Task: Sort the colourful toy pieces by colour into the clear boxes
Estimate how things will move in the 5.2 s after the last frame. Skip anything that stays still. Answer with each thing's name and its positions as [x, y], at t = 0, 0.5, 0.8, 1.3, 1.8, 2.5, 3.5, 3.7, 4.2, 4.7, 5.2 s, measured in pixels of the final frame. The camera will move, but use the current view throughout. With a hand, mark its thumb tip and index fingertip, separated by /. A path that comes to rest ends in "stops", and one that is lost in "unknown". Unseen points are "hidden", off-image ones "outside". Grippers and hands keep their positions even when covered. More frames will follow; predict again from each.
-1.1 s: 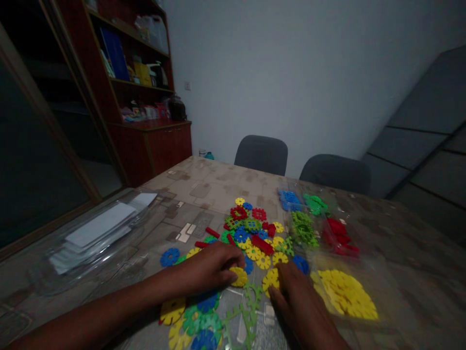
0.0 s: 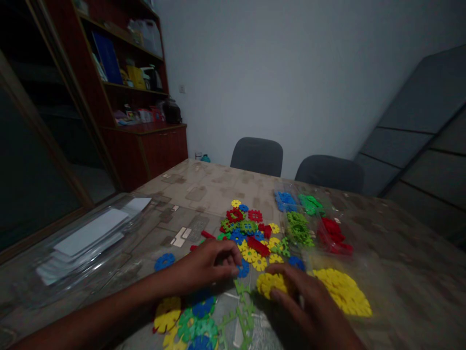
bunch of red toy sticks: [258, 246] [258, 246] [258, 246] [258, 246] [243, 250] [222, 248] [223, 252] [230, 257] [245, 254] [236, 281] [316, 211]
red toy stick: [208, 236] [208, 236] [208, 236] hidden hidden [203, 246] [199, 257] [212, 244] [224, 256] [233, 280] hidden
red toy stick: [195, 249] [195, 249] [195, 249] [195, 249] [195, 249] hidden [215, 257] [225, 256] stops
left hand: [238, 274]/[238, 271] [218, 240]/[218, 243] [199, 227]/[204, 224] [214, 246]/[225, 238] [200, 241]/[214, 238] [197, 252]/[200, 247] [194, 264]/[208, 257] [211, 255]/[211, 252] [221, 264]/[222, 260] [237, 265]/[239, 254] [220, 233]/[225, 237]
right hand: [277, 288]/[266, 274] [336, 256]/[334, 256] [296, 291]/[283, 281] [264, 279]/[256, 248] [249, 258]/[240, 249] [228, 250]/[224, 250] [231, 255]/[227, 255] [239, 264]/[235, 262] [236, 255]/[236, 260] [233, 255]/[224, 256] [303, 213]/[301, 210]

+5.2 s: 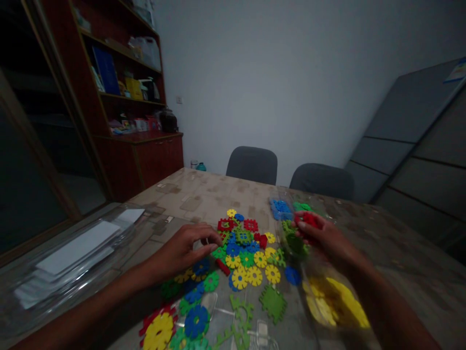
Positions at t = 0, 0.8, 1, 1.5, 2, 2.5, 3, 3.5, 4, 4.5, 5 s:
large blue flower-shaped disc: [197, 321] [197, 321] [197, 321] [197, 321] [197, 321] [197, 321] [195, 324] [207, 315] [218, 292] outside outside
left hand: [215, 244]/[220, 249] [207, 243]/[211, 245] [201, 262]/[212, 253] [156, 292]/[181, 270] [183, 286]/[190, 271] [173, 293]/[185, 274] [175, 291]/[187, 270] [183, 294]/[192, 272] [183, 302]/[211, 282] [183, 302]/[208, 295] [188, 300]/[217, 279]

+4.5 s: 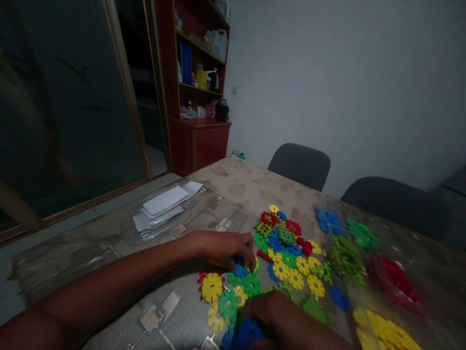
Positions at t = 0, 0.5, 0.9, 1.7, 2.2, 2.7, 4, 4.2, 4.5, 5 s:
large blue flower-shaped disc: [249, 332] [238, 335] [236, 334] [261, 303] [274, 273] [333, 241] hidden hidden hidden hidden
blue flower-shaped disc: [230, 337] [236, 338] [236, 336] [259, 306] [274, 273] [333, 241] hidden hidden hidden hidden
small blue flower-shaped disc: [241, 269] [246, 266] [241, 255] [242, 260] [264, 272] [328, 240] hidden hidden hidden hidden
blue flower-shaped disc: [211, 242] [211, 242] [211, 242] [211, 242] [211, 242] hidden [234, 244] [239, 248] [245, 242] [250, 254]
lime green lattice toy piece: hidden [287, 235] [287, 235] [287, 235] [287, 235] [287, 235] [287, 235] [287, 235] [287, 234] [281, 268]
left hand: [231, 271]/[253, 275] [235, 271]/[261, 264] [242, 271]/[241, 250] [236, 270]/[242, 254] [261, 288]/[261, 264] [258, 248]/[259, 246] [222, 258]/[237, 248] [231, 251]/[242, 249] [241, 239]/[246, 239] [247, 249]/[253, 254]
right hand: outside/[238, 336] [238, 335]/[230, 325] [239, 333]/[232, 324] [271, 316]/[262, 299] [271, 278]/[268, 267] [331, 237]/[328, 233] [284, 308]/[272, 283] [289, 278]/[279, 260] [280, 249]/[281, 232] [292, 258]/[284, 257]

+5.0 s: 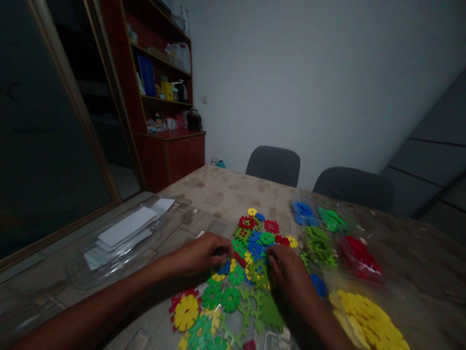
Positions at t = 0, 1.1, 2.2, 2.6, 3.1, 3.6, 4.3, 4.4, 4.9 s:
blue flower-shaped disc: [224, 266] [214, 269] [214, 269] [214, 269] [214, 269] [214, 269] [214, 269] [214, 269] hidden
lime green window toy piece: [242, 235] [238, 245] [240, 266] [250, 285] [254, 295] [258, 305] [260, 303] [262, 302] [268, 304]
lime green lattice toy piece: [261, 271] [262, 276] [268, 316] [270, 313] [271, 311] [268, 312] [267, 308] [269, 305] [271, 305]
left hand: [224, 261]/[231, 264] [233, 255]/[234, 251] [246, 284]/[250, 253] [255, 313]/[261, 268] [268, 299]/[271, 271] [249, 314]/[262, 298] [252, 305]/[258, 295] [253, 303]/[257, 293] [250, 296]/[253, 288]
right hand: [270, 259]/[263, 259] [273, 276]/[273, 278] outside/[270, 300] [291, 325]/[282, 305] [287, 331]/[275, 287] [287, 345]/[266, 293] [287, 337]/[267, 292] [289, 333]/[270, 282] [287, 331]/[269, 288]

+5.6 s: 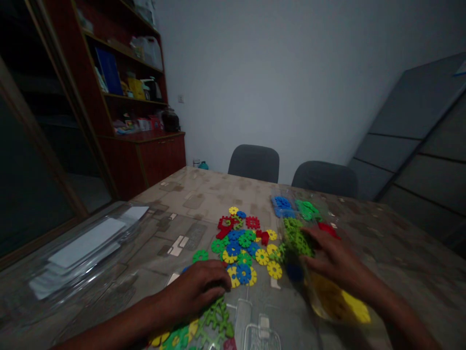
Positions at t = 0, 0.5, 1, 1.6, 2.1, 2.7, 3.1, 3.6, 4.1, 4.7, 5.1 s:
left hand: [228, 290]/[230, 295] [228, 293]/[230, 298] [225, 294]/[230, 299] [224, 296]/[230, 300] stops
right hand: [302, 256]/[295, 231] [310, 238]/[303, 220] [315, 225]/[305, 227] [312, 231]/[304, 227] [314, 229]/[305, 226] [307, 233]/[303, 234] [314, 228]/[312, 233] [316, 224]/[315, 227] [303, 230]/[301, 232] [318, 217]/[311, 218] [297, 229]/[294, 228]

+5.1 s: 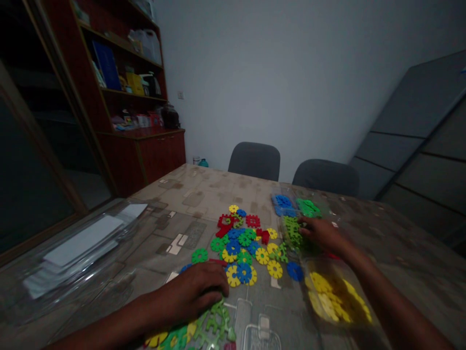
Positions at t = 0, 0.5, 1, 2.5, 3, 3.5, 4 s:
left hand: [224, 296]/[228, 304] [223, 291]/[229, 300] [223, 294]/[228, 301] [223, 295]/[228, 303] [226, 295]/[228, 303] [226, 295]/[228, 305] [218, 275]/[224, 281]
right hand: [298, 228]/[296, 227] [299, 213]/[300, 211] [292, 215]/[293, 210] [311, 234]/[306, 230] [302, 224]/[304, 224] [307, 229]/[304, 227] [309, 231]/[306, 230]

